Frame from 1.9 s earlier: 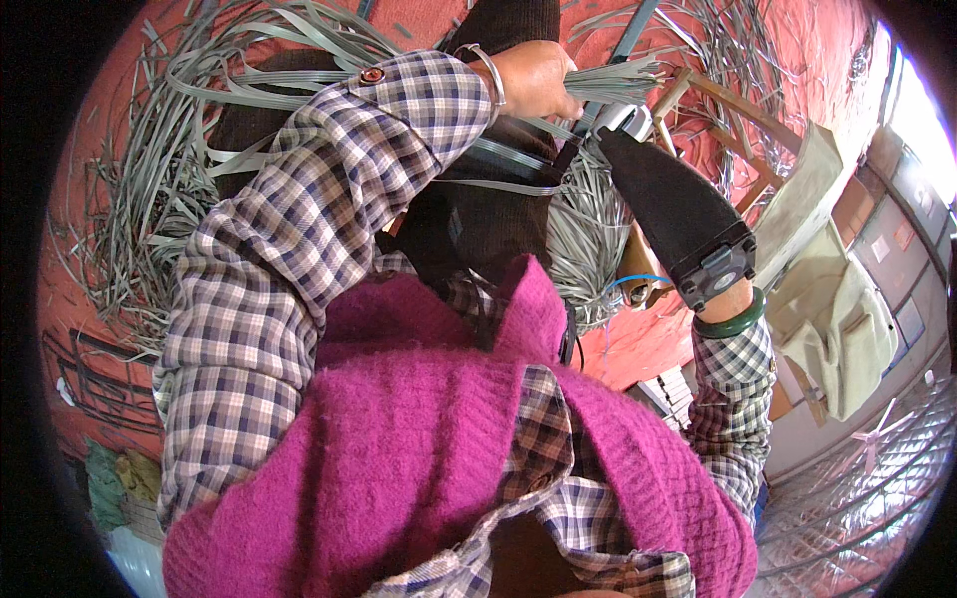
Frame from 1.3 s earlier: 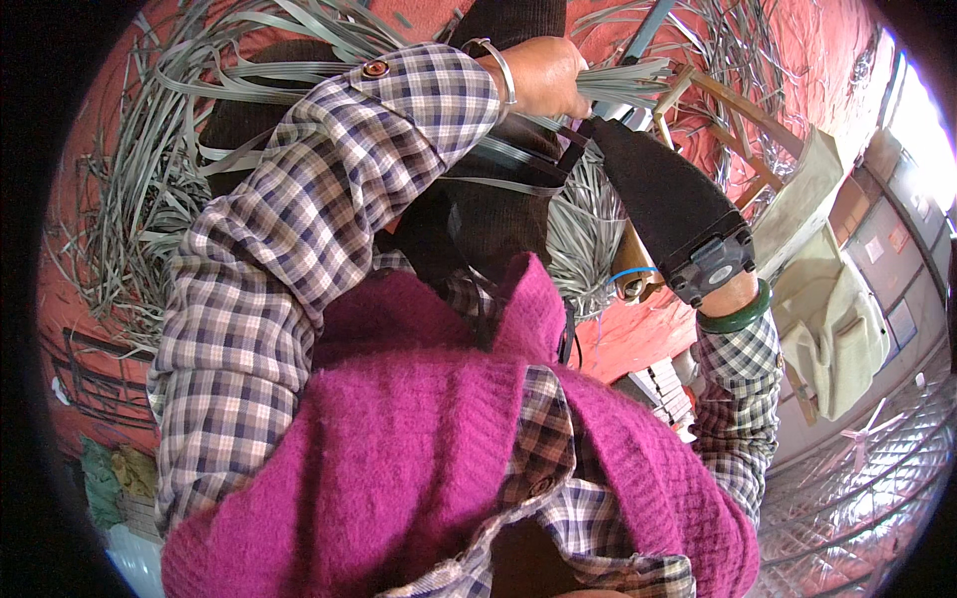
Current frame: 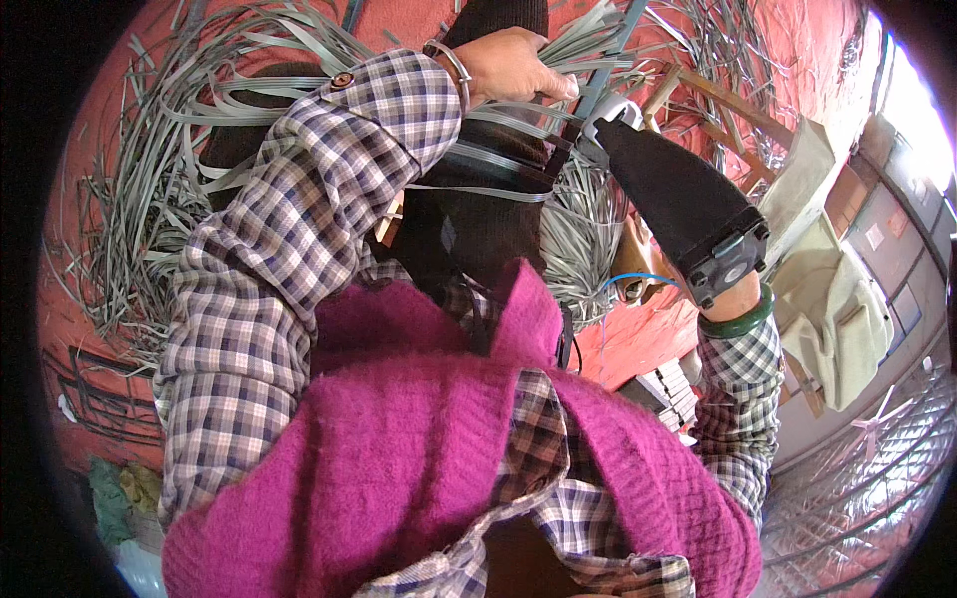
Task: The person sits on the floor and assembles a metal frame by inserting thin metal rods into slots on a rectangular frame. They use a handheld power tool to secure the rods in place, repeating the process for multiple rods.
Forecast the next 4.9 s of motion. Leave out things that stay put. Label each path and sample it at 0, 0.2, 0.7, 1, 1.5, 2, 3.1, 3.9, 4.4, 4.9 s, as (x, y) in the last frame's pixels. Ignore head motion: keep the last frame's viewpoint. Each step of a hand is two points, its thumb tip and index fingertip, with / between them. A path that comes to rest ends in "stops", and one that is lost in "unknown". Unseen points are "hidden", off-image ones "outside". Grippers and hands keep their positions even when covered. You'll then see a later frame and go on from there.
black pneumatic staple gun: (688, 206) (686, 208) (690, 197) (691, 191) (689, 184) (688, 166) (707, 193) (701, 169) (704, 159) (697, 148)
bundle of long gray plastic strips: (206, 60) (212, 59) (213, 59) (211, 60) (208, 64) (207, 66) (204, 54) (196, 63) (199, 66) (188, 67)
left hand: (575, 98)/(565, 82) (574, 100)/(554, 84) (579, 98)/(550, 83) (581, 99)/(553, 82) (582, 100)/(556, 85) (581, 104)/(559, 86) (589, 78)/(571, 62) (584, 79)/(567, 62) (588, 77)/(575, 60) (604, 62)/(576, 56)
right hand: (662, 246)/(649, 202) (661, 242)/(650, 201) (665, 235)/(649, 187) (663, 225)/(656, 177) (664, 211)/(649, 165) (670, 219)/(666, 182) (686, 234)/(670, 187) (678, 217)/(665, 162) (682, 212)/(672, 165) (680, 199)/(672, 164)

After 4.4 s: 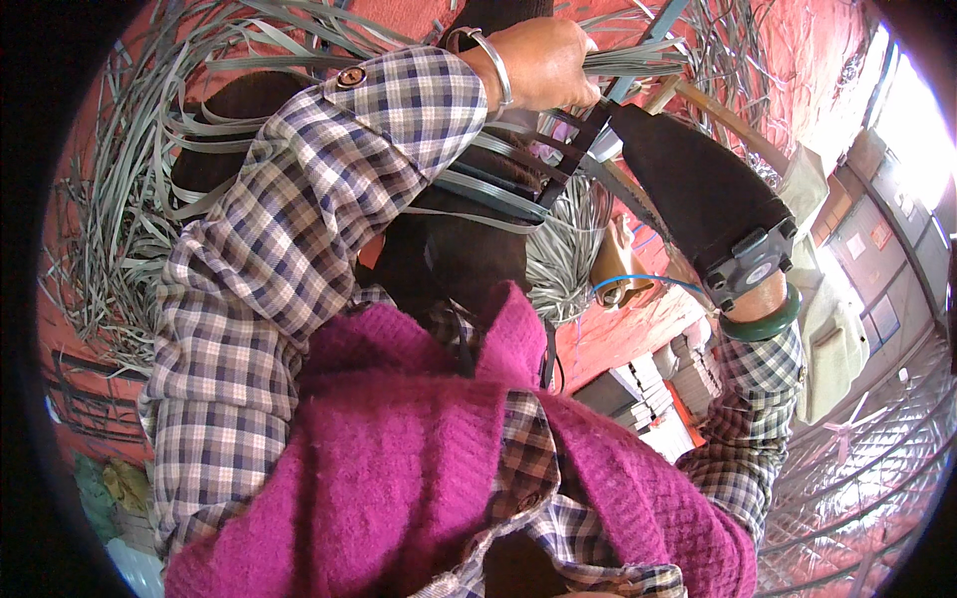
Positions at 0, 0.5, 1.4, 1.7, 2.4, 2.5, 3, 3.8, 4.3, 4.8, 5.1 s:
black pneumatic staple gun: (703, 196) (697, 183) (725, 215) (726, 212) (720, 200) (719, 200) (709, 189) (723, 198) (724, 209) (718, 210) (719, 203)
left hand: (591, 93)/(578, 72) (611, 82)/(580, 70) (590, 82)/(568, 66) (586, 76)/(560, 61) (585, 86)/(555, 67) (584, 87)/(554, 67) (591, 95)/(559, 76) (593, 50)/(598, 60) (609, 69)/(579, 63) (608, 85)/(584, 77) (611, 91)/(587, 85)
right hand: (675, 246)/(670, 198) (673, 232)/(670, 197) (702, 257)/(703, 215) (700, 258)/(696, 218) (697, 246)/(698, 207) (697, 246)/(698, 208) (692, 236)/(689, 201) (703, 245)/(701, 206) (703, 247)/(699, 215) (695, 248)/(690, 214) (693, 245)/(686, 208)

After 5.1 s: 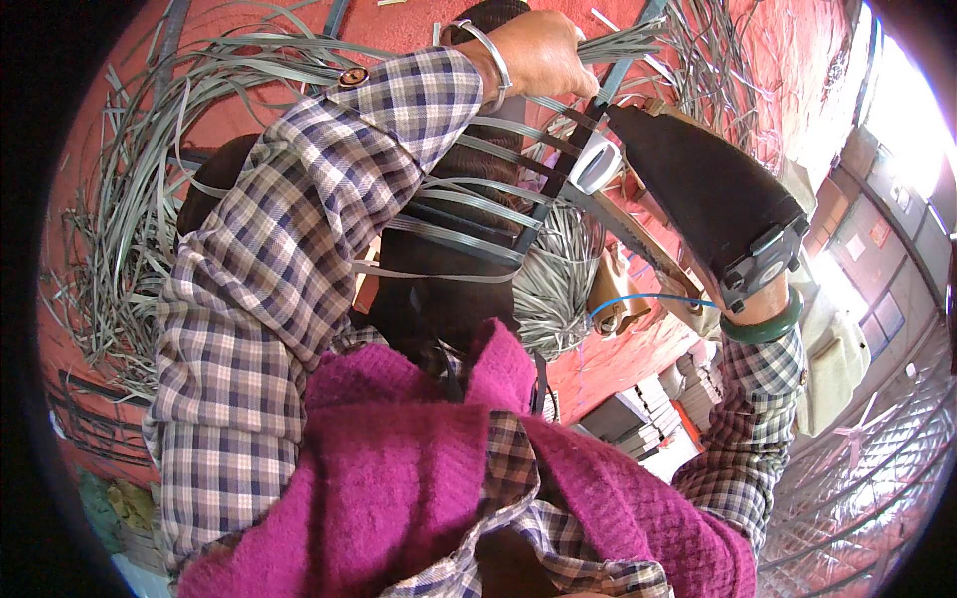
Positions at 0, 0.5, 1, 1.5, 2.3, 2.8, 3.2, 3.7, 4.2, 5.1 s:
black pneumatic staple gun: (713, 197) (712, 185) (716, 183) (756, 199) (774, 250) (760, 257) (752, 250) (737, 275) (608, 155) (478, 227)
bundle of long gray plastic strips: (173, 90) (175, 95) (176, 102) (175, 99) (96, 324) (167, 262) (125, 149) (119, 161) hidden (87, 162)
dark rectangular metal frame: (607, 90) (607, 90) (607, 90) (587, 108) outside hidden outside outside (372, 18) (395, 164)
left hand: (592, 90)/(567, 87) (598, 95)/(569, 86) (593, 95)/(574, 92) outside outside unknown
right hand: (689, 245)/(679, 205) (687, 238)/(678, 196) (690, 235)/(688, 197) (736, 241)/(736, 223) (758, 261)/(763, 264) (744, 270)/(750, 275) (742, 273)/(755, 270) (721, 274)/(734, 256) (548, 208)/(562, 166) (452, 284)/(430, 235)

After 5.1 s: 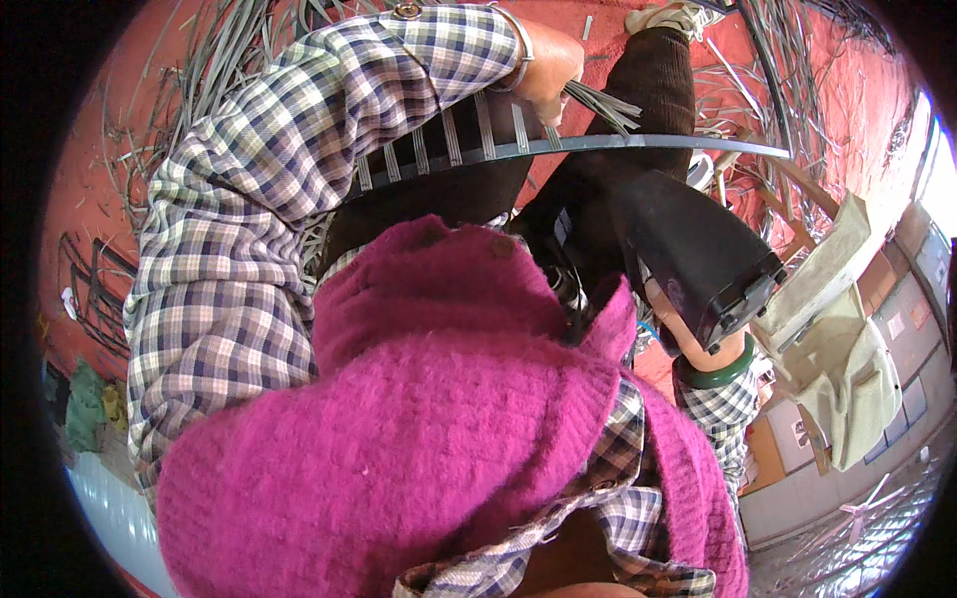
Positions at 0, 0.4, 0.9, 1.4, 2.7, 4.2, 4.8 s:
black pneumatic staple gun: (692, 254) (695, 267) (725, 233) (709, 227) (732, 242) (728, 228) (728, 245)
bundle of long gray plastic strips: (232, 45) (240, 58) (248, 49) (247, 61) (285, 29) (280, 24) (267, 44)
left hand: (548, 124)/(543, 106) (557, 147)/(544, 116) (585, 145)/(577, 126) (581, 152)/(575, 152) (624, 107)/(628, 117) (632, 84)/(631, 94) (606, 139)/(592, 127)
right hand: (656, 293)/(655, 251) (662, 298)/(662, 269) (695, 286)/(685, 257) (693, 279)/(684, 248) (694, 286)/(704, 250) (692, 272)/(698, 239) (690, 287)/(697, 251)

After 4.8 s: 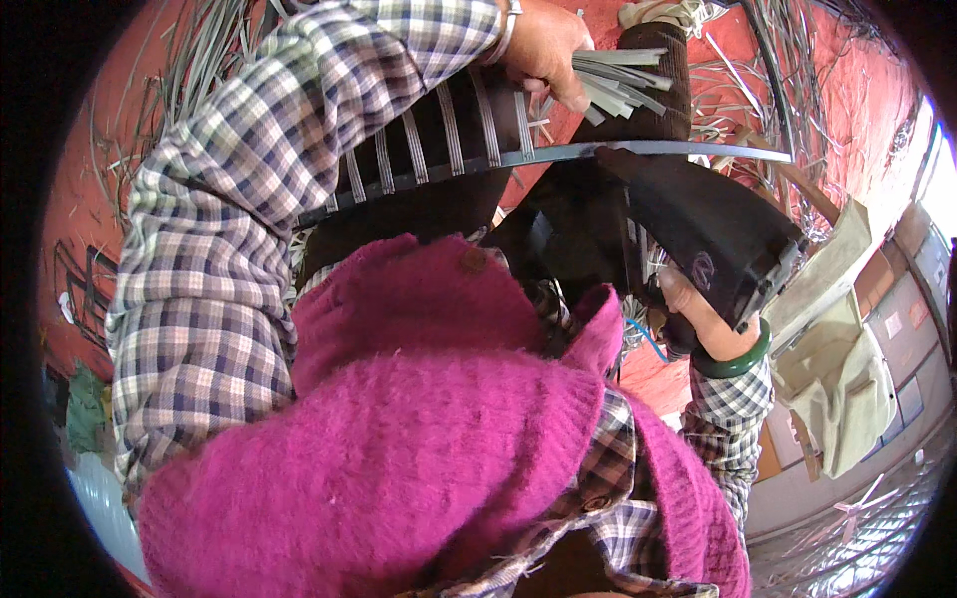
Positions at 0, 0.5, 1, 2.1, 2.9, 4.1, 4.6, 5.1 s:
black pneumatic staple gun: (709, 236) (702, 243) (691, 236) (733, 233) (724, 251) (718, 236) (725, 248) (727, 255)
bundle of long gray plastic strips: (212, 45) (214, 40) (213, 42) (226, 19) (240, 12) (224, 20) outside outside
left hand: (567, 113)/(554, 102) (554, 150)/(548, 133) (563, 154)/(555, 135) (614, 96)/(594, 107) (578, 149)/(566, 129) (607, 143)/(581, 126) (614, 115)/(601, 114) (583, 143)/(570, 129)
right hand: (660, 284)/(673, 242) (660, 285)/(665, 249) (654, 281)/(654, 245) (683, 289)/(701, 240) (677, 295)/(683, 254) (681, 290)/(677, 249) (673, 300)/(686, 263) (682, 303)/(686, 261)

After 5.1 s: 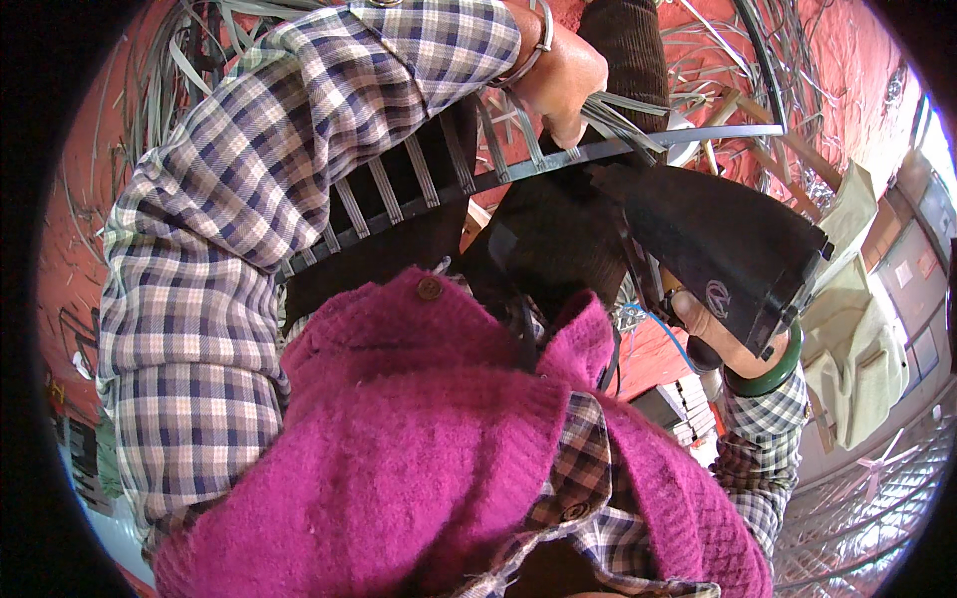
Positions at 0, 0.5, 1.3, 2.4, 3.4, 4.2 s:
black pneumatic staple gun: (724, 250) (719, 239) (736, 237) (736, 251) (719, 238) (747, 243)
bundle of long gray plastic strips: (187, 45) (180, 53) (214, 6) (207, 1) (205, 25) (204, 1)
left hand: (561, 138)/(547, 123) (562, 146)/(546, 130) (634, 81)/(609, 100) (599, 116)/(574, 105) (572, 132)/(560, 120) (642, 78)/(617, 95)
right hand: (678, 301)/(680, 260) (676, 298)/(665, 273) (685, 299)/(696, 257) (680, 302)/(688, 255) (670, 293)/(674, 256) (690, 299)/(704, 248)

